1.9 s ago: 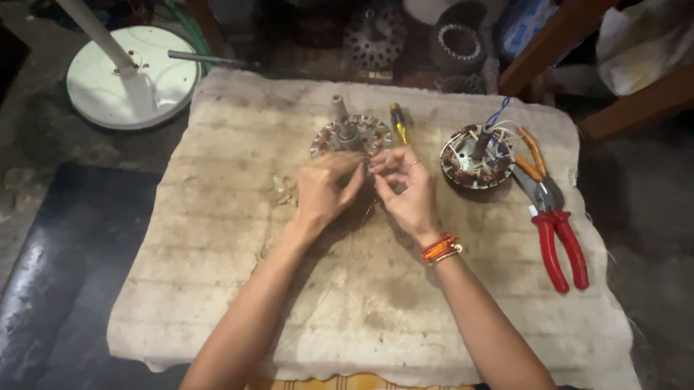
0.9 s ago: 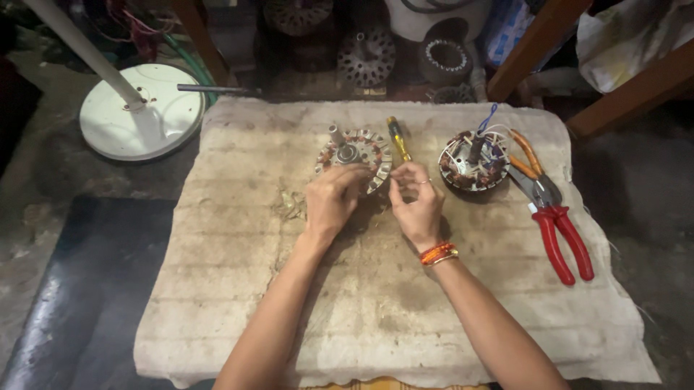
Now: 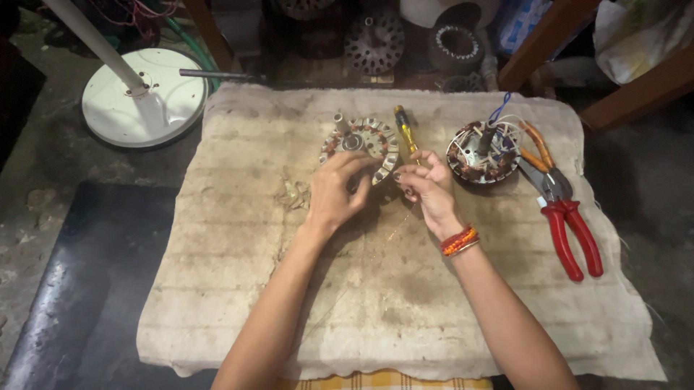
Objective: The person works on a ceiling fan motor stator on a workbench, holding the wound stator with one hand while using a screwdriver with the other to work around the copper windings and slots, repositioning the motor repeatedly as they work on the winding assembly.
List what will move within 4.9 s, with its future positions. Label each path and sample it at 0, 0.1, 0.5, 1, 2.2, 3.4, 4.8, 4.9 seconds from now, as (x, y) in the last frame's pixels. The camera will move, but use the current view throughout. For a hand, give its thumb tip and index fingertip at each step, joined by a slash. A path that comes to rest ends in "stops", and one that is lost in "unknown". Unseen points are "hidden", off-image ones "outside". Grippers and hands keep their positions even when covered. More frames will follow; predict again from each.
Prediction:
thin copper wire strand: (399, 225) (398, 225) hidden hidden hidden hidden (387, 193) (384, 195)
left hand: (366, 176)/(375, 160) (366, 176)/(375, 160) (368, 179)/(375, 163) (370, 175)/(375, 162) (368, 194)/(377, 162) (369, 164)/(370, 152) (367, 170)/(372, 154) (367, 170)/(370, 154)
right hand: (402, 177)/(414, 156) (401, 178)/(413, 158) (398, 181)/(417, 158) (377, 193)/(398, 171) (379, 184)/(399, 173) (386, 189)/(403, 156) (393, 189)/(404, 172) (391, 192)/(398, 179)

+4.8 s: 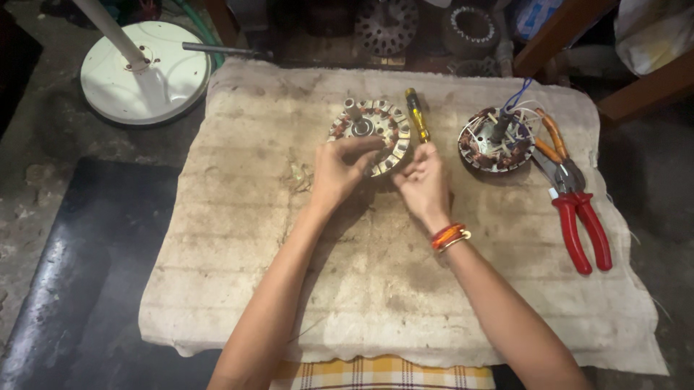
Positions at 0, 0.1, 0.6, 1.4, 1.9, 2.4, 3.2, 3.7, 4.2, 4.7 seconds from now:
thin copper wire strand: (393, 180) (389, 182) (385, 178) (385, 164) (391, 163) hidden hidden (410, 170) (401, 177) (384, 179)
left hand: (374, 156)/(379, 139) (374, 155)/(377, 139) (369, 153)/(377, 135) (380, 179)/(387, 142) (384, 163)/(385, 144) (372, 142)/(371, 131) (371, 157)/(378, 141) (371, 161)/(387, 143) (371, 156)/(379, 139) (373, 153)/(378, 138)
right hand: (398, 176)/(410, 159) (396, 179)/(404, 166) (386, 180)/(396, 175) (392, 164)/(397, 159) (396, 165)/(402, 158) (417, 177)/(433, 132) (439, 142)/(457, 110) (412, 167)/(432, 133) (406, 174)/(421, 145) (388, 178)/(399, 173)

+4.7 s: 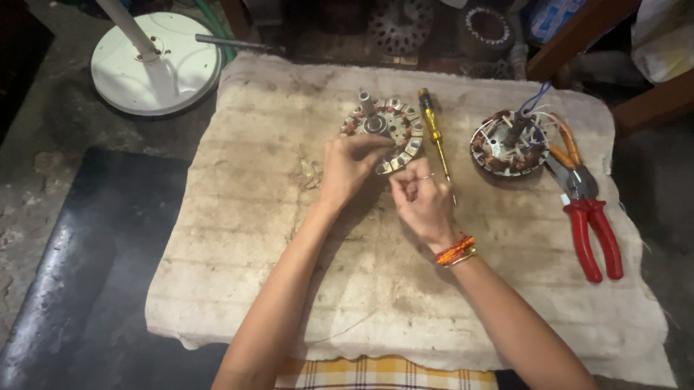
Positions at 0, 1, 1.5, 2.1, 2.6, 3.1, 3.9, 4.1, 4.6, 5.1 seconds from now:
thin copper wire strand: (391, 179) (412, 152) (421, 141) (417, 159) hidden hidden hidden hidden hidden hidden
right hand: (395, 178)/(408, 173) (416, 156)/(425, 149) (446, 144)/(452, 132) (441, 161)/(423, 134) (407, 182)/(393, 142) (421, 177)/(420, 137) (427, 168)/(432, 144) (433, 161)/(436, 147) (425, 173)/(429, 158) (421, 171)/(420, 157)

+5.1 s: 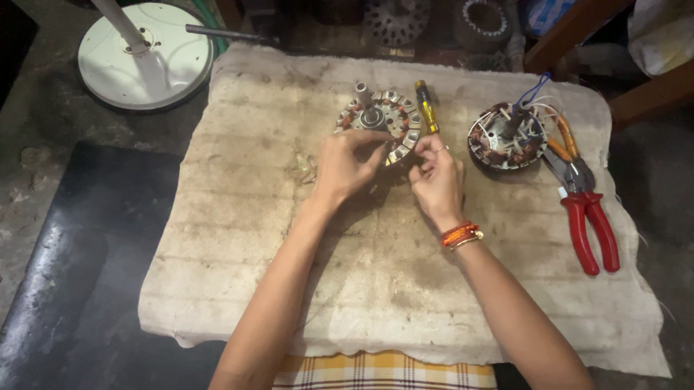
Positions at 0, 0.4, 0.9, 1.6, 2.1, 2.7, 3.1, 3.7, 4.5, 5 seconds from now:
thin copper wire strand: hidden (384, 237) (385, 224) hidden hidden hidden (422, 263) (418, 283) (413, 284) (389, 272)
left hand: (382, 149)/(388, 135) (375, 148)/(386, 130) (371, 149)/(386, 127) (392, 171)/(388, 134) (387, 150)/(390, 136) (378, 137)/(382, 127) (382, 139)/(384, 128) (381, 145)/(387, 136) (379, 146)/(387, 139) (385, 142)/(388, 132)
right hand: (418, 165)/(417, 151) (406, 178)/(406, 162) (397, 182)/(403, 173) (416, 162)/(423, 147) (412, 182)/(403, 158) (457, 142)/(458, 119) (433, 146)/(430, 138) (420, 153)/(416, 142) (416, 161)/(414, 163) (392, 183)/(387, 177)

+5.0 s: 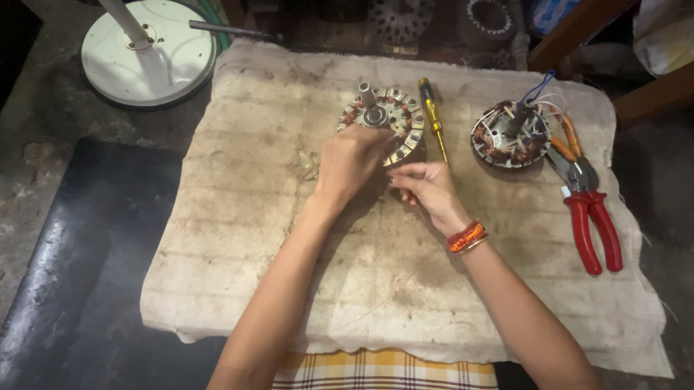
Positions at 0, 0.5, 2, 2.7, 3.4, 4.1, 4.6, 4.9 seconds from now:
thin copper wire strand: (390, 271) (396, 275) (389, 272) (384, 277) (378, 261) (379, 266) (370, 278) (366, 285)
left hand: (388, 140)/(391, 131) (380, 141)/(387, 127) (385, 149)/(396, 136) (385, 148)/(397, 138) (389, 149)/(404, 124) (399, 150)/(411, 119) (382, 157)/(403, 127) (373, 162)/(397, 133)
right hand: (394, 182)/(389, 176) (409, 163)/(403, 151) (429, 151)/(428, 142) (421, 163)/(424, 150) (396, 163)/(402, 160) (386, 157)/(387, 145) (385, 162)/(389, 154) (386, 171)/(394, 157)

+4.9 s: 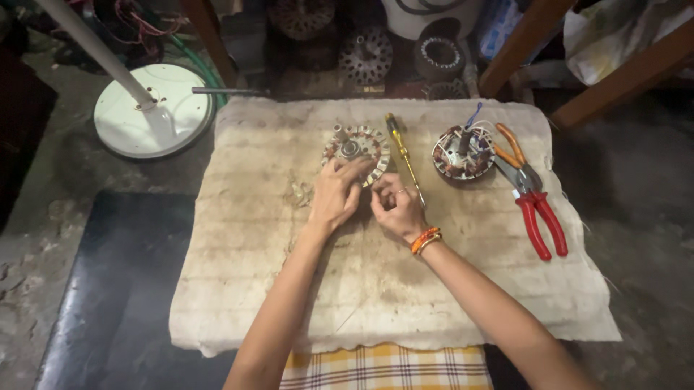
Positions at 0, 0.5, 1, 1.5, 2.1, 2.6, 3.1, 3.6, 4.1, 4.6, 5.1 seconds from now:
fan stator with white slot insulation and steel shaft: (357, 156) (356, 157) (356, 157) (356, 156) (356, 158) (350, 159) (341, 158) (343, 161) (356, 160) stops
thin copper wire strand: (363, 292) (379, 283) (376, 287) (378, 272) (379, 271) (372, 271) (365, 271) (358, 272) (365, 276) (383, 265) (384, 275)
left hand: (357, 184)/(374, 157) (367, 199)/(372, 161) (372, 193)/(372, 160) (365, 182)/(370, 163) (360, 175)/(364, 167) (355, 176)/(357, 168) (345, 174)/(347, 167) (348, 177)/(349, 170) (363, 174)/(362, 165) (367, 172)/(366, 161) (356, 180)/(369, 160)
right hand: (370, 191)/(376, 178) (376, 192)/(391, 180) (382, 194)/(388, 183) (398, 184)/(404, 162) (396, 182)/(399, 164) (388, 182)/(391, 170) (376, 186)/(377, 175) (380, 188)/(381, 178) (391, 185)/(400, 172) (396, 185)/(412, 166) (378, 196)/(389, 187)

